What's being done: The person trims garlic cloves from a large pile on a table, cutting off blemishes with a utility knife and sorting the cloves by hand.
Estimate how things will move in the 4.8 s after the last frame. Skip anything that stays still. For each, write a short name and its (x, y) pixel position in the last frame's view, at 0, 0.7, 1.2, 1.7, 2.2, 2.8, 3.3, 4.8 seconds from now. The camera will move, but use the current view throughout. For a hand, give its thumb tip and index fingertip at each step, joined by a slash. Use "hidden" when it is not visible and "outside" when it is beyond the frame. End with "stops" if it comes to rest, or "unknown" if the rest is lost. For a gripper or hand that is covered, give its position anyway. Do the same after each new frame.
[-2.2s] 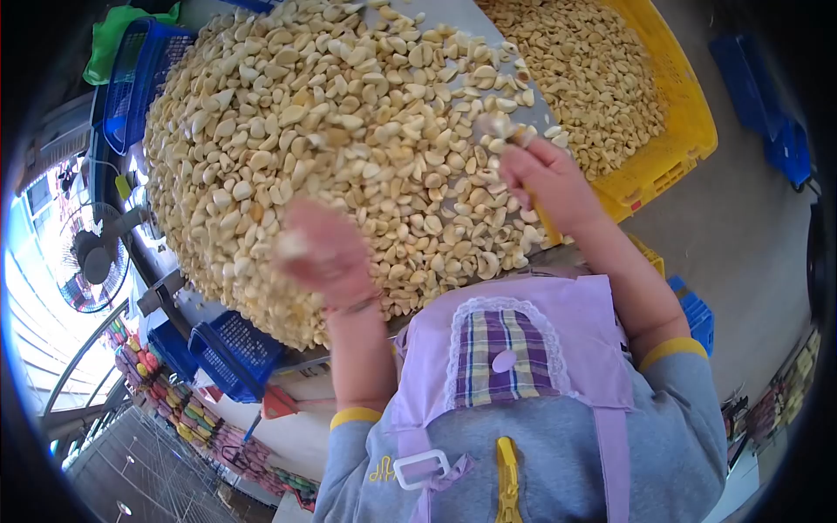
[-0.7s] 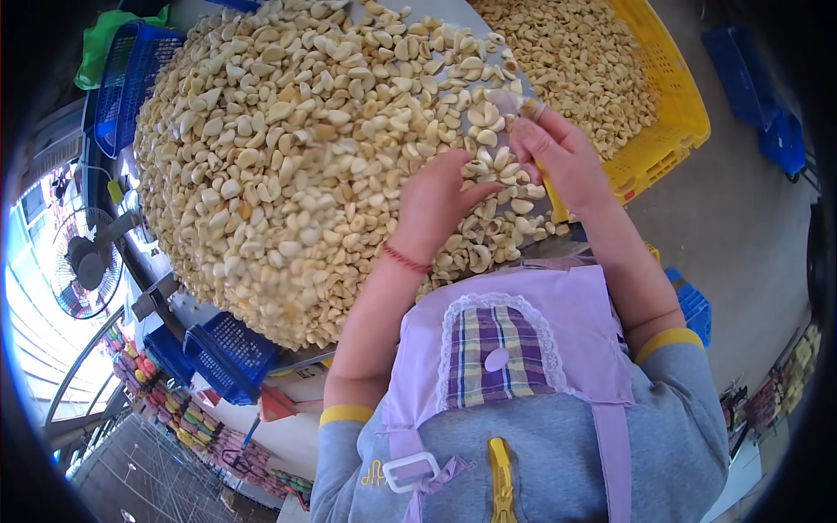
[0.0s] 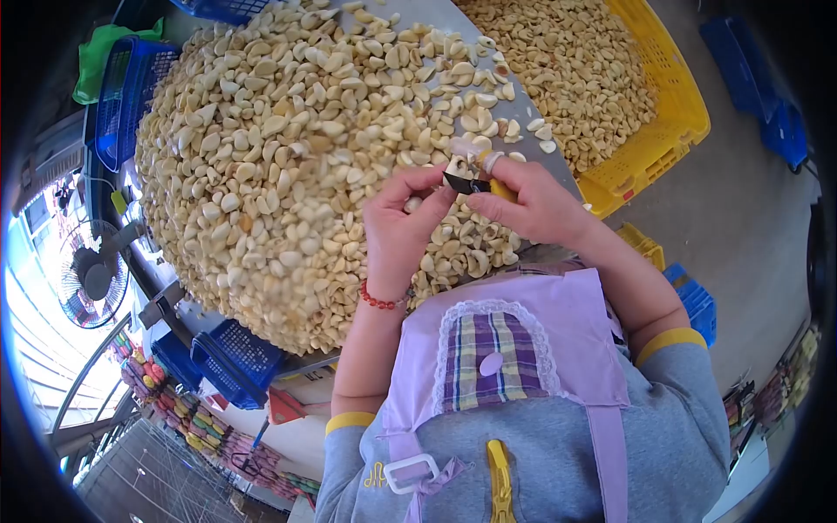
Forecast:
yellow utility knife: (498, 190) (510, 185) (524, 175) (601, 132) (585, 143) (573, 153) (531, 168) (586, 147)
handful of garlic cloves: (413, 204) (428, 190) (420, 190) (402, 175) (385, 161) (409, 165) (430, 170) (396, 148)
left hand: (448, 192)/(443, 173) (461, 179)/(458, 162) (458, 181)/(449, 170) (471, 154)/(464, 143) (417, 142)/(419, 136) (472, 158)/(459, 150) (463, 160)/(458, 159) (417, 133)/(429, 122)
right hand: (470, 202)/(492, 196) (490, 191)/(471, 144) (497, 176)/(473, 140) (590, 83)/(569, 82) (574, 97)/(564, 111) (558, 108)/(550, 123) (506, 172)/(491, 134) (572, 98)/(552, 84)

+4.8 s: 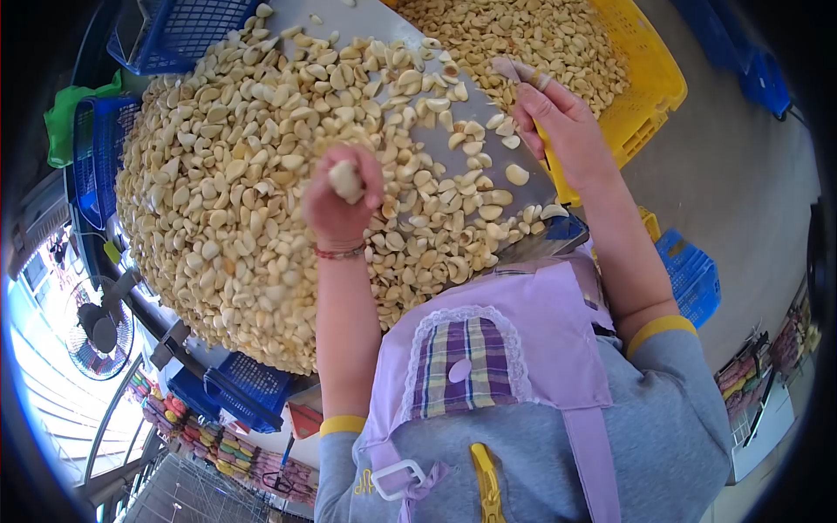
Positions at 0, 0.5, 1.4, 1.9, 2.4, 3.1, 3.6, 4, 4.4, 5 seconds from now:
yellow utility knife: (545, 141) (551, 136) (564, 136) (561, 135) (553, 144) (526, 154) (540, 160) (534, 158) (519, 158) (523, 157)
handful of garlic cloves: (345, 180) (418, 123) (374, 164) (359, 190) (345, 214) hidden hidden hidden hidden hidden
pale garlic clove: hidden hidden hidden hidden hidden hidden (349, 255) (442, 213) hidden hidden
left hand: (364, 162)/(374, 147) (441, 121)/(438, 114) (384, 159)/(388, 142) (488, 159)/(472, 147) (322, 211)/(342, 201) (235, 333)/(226, 337) (357, 226)/(365, 232) (429, 210)/(426, 211) (312, 183)/(306, 170) (302, 166)/(292, 156)
right hand: (522, 92)/(501, 79) (528, 81)/(514, 93) (546, 80)/(532, 93) (540, 77)/(529, 90) (530, 88)/(512, 90) (497, 106)/(488, 112) (513, 108)/(514, 131) (507, 105)/(508, 127) (487, 106)/(486, 123) (494, 106)/(484, 110)

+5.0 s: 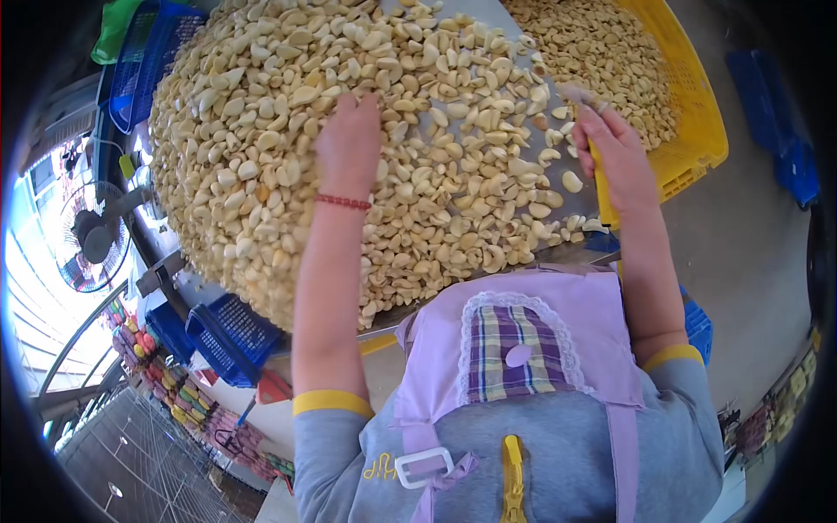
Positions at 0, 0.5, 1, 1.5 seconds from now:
yellow utility knife: (596, 162) (553, 162) (553, 165) (553, 169)
plump garlic clove: hidden (434, 136) (473, 187) (187, 333)
left hand: (376, 112)/(367, 100) (427, 144)/(421, 130) (456, 189)/(450, 185) (187, 328)/(177, 338)
right hand: (585, 110)/(571, 112) (527, 158)/(516, 119) (491, 188)/(472, 158) (537, 129)/(520, 127)

